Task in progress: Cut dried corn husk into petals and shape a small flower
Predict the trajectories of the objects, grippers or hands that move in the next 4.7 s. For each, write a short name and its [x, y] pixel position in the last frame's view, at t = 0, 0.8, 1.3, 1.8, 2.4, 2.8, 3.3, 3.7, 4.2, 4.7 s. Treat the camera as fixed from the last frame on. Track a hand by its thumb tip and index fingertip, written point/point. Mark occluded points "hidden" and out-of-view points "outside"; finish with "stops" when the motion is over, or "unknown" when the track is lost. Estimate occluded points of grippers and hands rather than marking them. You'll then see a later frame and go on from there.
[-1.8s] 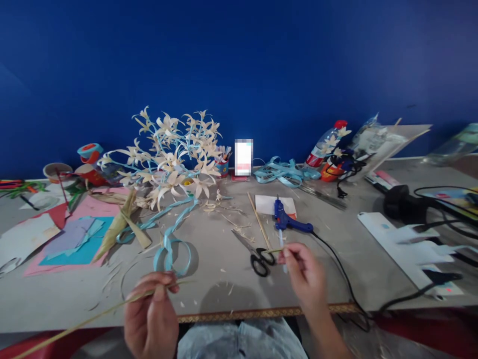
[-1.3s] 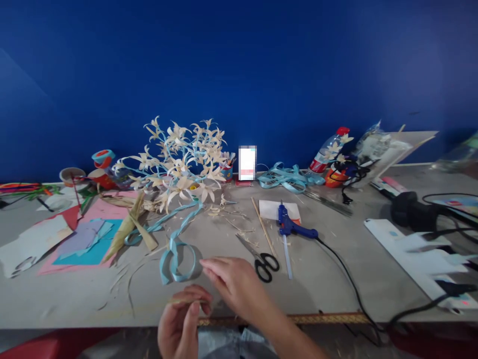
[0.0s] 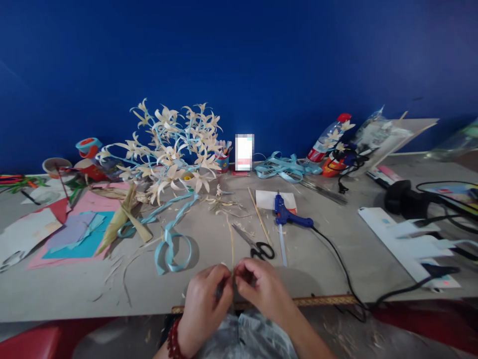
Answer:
thin dried corn husk strip: [232, 267] [231, 268] [233, 273] [229, 270] [230, 270] [232, 270] [229, 269] [233, 270] [235, 269] [242, 262]
left hand: [228, 281]/[232, 288] [225, 285]/[229, 292] [231, 282]/[229, 297] [226, 284]/[229, 293] [228, 284]/[230, 290] [228, 285]/[230, 294] [227, 291]/[229, 300] [228, 290]/[230, 298] [229, 291]/[231, 297] [233, 277]/[236, 285]
right hand: [240, 280]/[237, 282] [236, 284]/[235, 286] [233, 282]/[238, 286] [236, 282]/[238, 286] [238, 285]/[237, 286] [238, 284]/[237, 284] [240, 292]/[240, 290] [240, 289]/[241, 288] [239, 289]/[242, 289] [242, 276]/[243, 278]

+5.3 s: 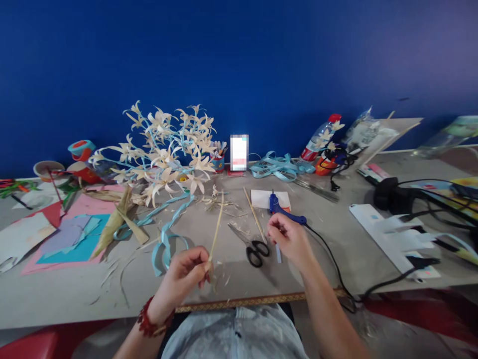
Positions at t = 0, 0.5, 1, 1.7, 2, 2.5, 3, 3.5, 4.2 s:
thin dried corn husk strip: [213, 247] [226, 253] [128, 242] [199, 246] [217, 247] [223, 252] [228, 246] [230, 243] [232, 240]
left hand: [212, 262]/[208, 274] [219, 265]/[215, 274] [132, 245]/[130, 250] [198, 251]/[197, 259] [221, 256]/[218, 268] [222, 265]/[218, 278] [227, 247]/[227, 259] [227, 243]/[227, 256] [229, 244]/[229, 255]
right hand: [265, 229]/[266, 234] [237, 248]/[241, 254] [291, 222]/[292, 229] [242, 230]/[244, 232] [218, 243]/[221, 245] [223, 245]/[228, 248] [226, 241]/[232, 247] [226, 243]/[233, 245] [235, 244]/[236, 247]

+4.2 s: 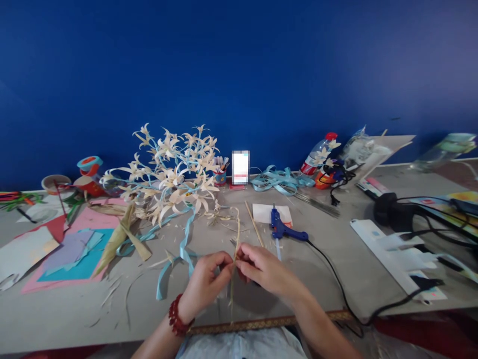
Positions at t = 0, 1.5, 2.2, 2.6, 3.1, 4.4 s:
thin dried corn husk strip: [235, 259] [266, 251] [243, 251] [247, 252] [239, 249] [243, 260]
light blue ribbon: [183, 250] [183, 250] [186, 241] [176, 253] [179, 246] [179, 246]
left hand: [231, 264]/[232, 276] [166, 243]/[166, 234] [209, 245]/[214, 248] [150, 252]/[159, 241] [185, 262]/[192, 248] [227, 267]/[226, 276]
right hand: [238, 264]/[239, 267] [265, 240]/[268, 247] [243, 250]/[247, 257] [248, 246]/[251, 252] [238, 247]/[241, 253] [239, 258]/[235, 259]

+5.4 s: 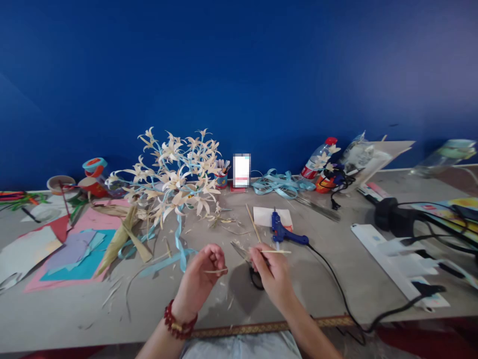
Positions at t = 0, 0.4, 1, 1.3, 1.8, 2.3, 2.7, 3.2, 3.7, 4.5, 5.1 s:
thin dried corn husk strip: [252, 255] [248, 255] [272, 245] [261, 256] [264, 258] [263, 260] [266, 269] [255, 255] [253, 255] [246, 258] [248, 254]
left hand: [215, 251]/[222, 256] [234, 264]/[240, 266] [185, 275]/[180, 294] [200, 263]/[206, 274] [243, 285]/[241, 296] [246, 273]/[250, 292] [244, 274]/[250, 295] [239, 267]/[242, 275] [239, 265]/[239, 274] [241, 269]/[237, 276] [237, 263]/[236, 267]
right hand: [252, 249]/[252, 265] [248, 248]/[249, 264] [269, 241]/[269, 259] [260, 253]/[257, 267] [265, 253]/[258, 269] [265, 256]/[256, 268] [249, 271]/[246, 277] [247, 258]/[251, 267] [245, 258]/[247, 268] [244, 264]/[242, 268] [244, 257]/[251, 265]

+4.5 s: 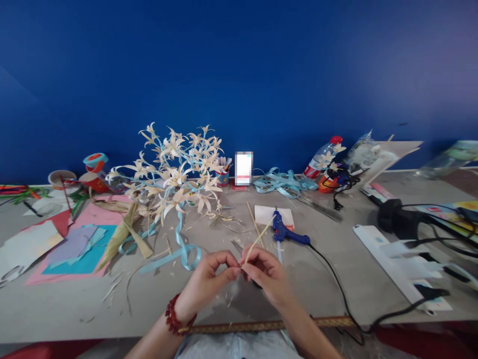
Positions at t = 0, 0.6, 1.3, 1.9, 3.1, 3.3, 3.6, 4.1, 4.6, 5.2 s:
left hand: [242, 268]/[238, 275] [237, 261]/[237, 266] [232, 261]/[234, 266] [240, 262]/[240, 270] [236, 260]/[240, 267] [238, 262]/[242, 261] [241, 262]/[240, 268] [243, 265]/[237, 269] [243, 263]/[241, 267] [243, 264]/[241, 271]
right hand: [245, 263]/[243, 267] [245, 256]/[252, 264] [247, 253]/[255, 262] [248, 255]/[252, 261] [246, 251]/[256, 261] [243, 251]/[253, 260] [246, 253]/[245, 256] [247, 254]/[255, 263] [245, 255]/[247, 257] [248, 254]/[249, 259]

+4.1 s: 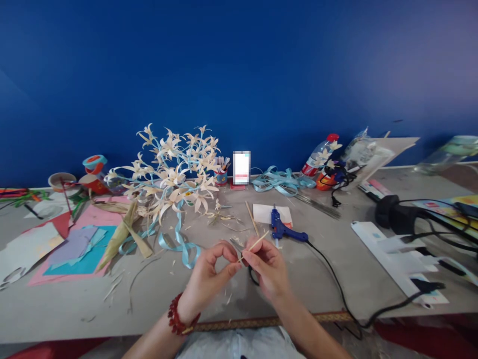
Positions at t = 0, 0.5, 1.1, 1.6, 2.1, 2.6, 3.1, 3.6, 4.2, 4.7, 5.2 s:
thin dried corn husk strip: [246, 252] [245, 249] [243, 255] [242, 249] [243, 250] [249, 248] [248, 260] [245, 257] [233, 246] [241, 238] [260, 247]
black-handled scissors: [249, 263] [249, 263] [249, 263] [249, 263] [249, 263] [249, 263] [249, 263] [249, 263] [252, 264] [271, 269] [269, 269]
left hand: [241, 262]/[235, 266] [241, 261]/[239, 264] [240, 261]/[239, 268] [234, 249]/[238, 257] [234, 255]/[236, 260] [235, 262]/[237, 267] [237, 257]/[239, 268] [234, 258]/[243, 260] [229, 250]/[232, 259] [239, 242]/[242, 251] [266, 245]/[263, 259]
right hand: [244, 252]/[253, 260] [242, 252]/[245, 255] [246, 252]/[247, 256] [243, 243]/[251, 254] [261, 233]/[260, 238] [265, 249]/[259, 251] [256, 258]/[249, 257] [251, 249]/[255, 262] [262, 272]/[264, 269] [269, 277]/[269, 279] [265, 275]/[265, 281]

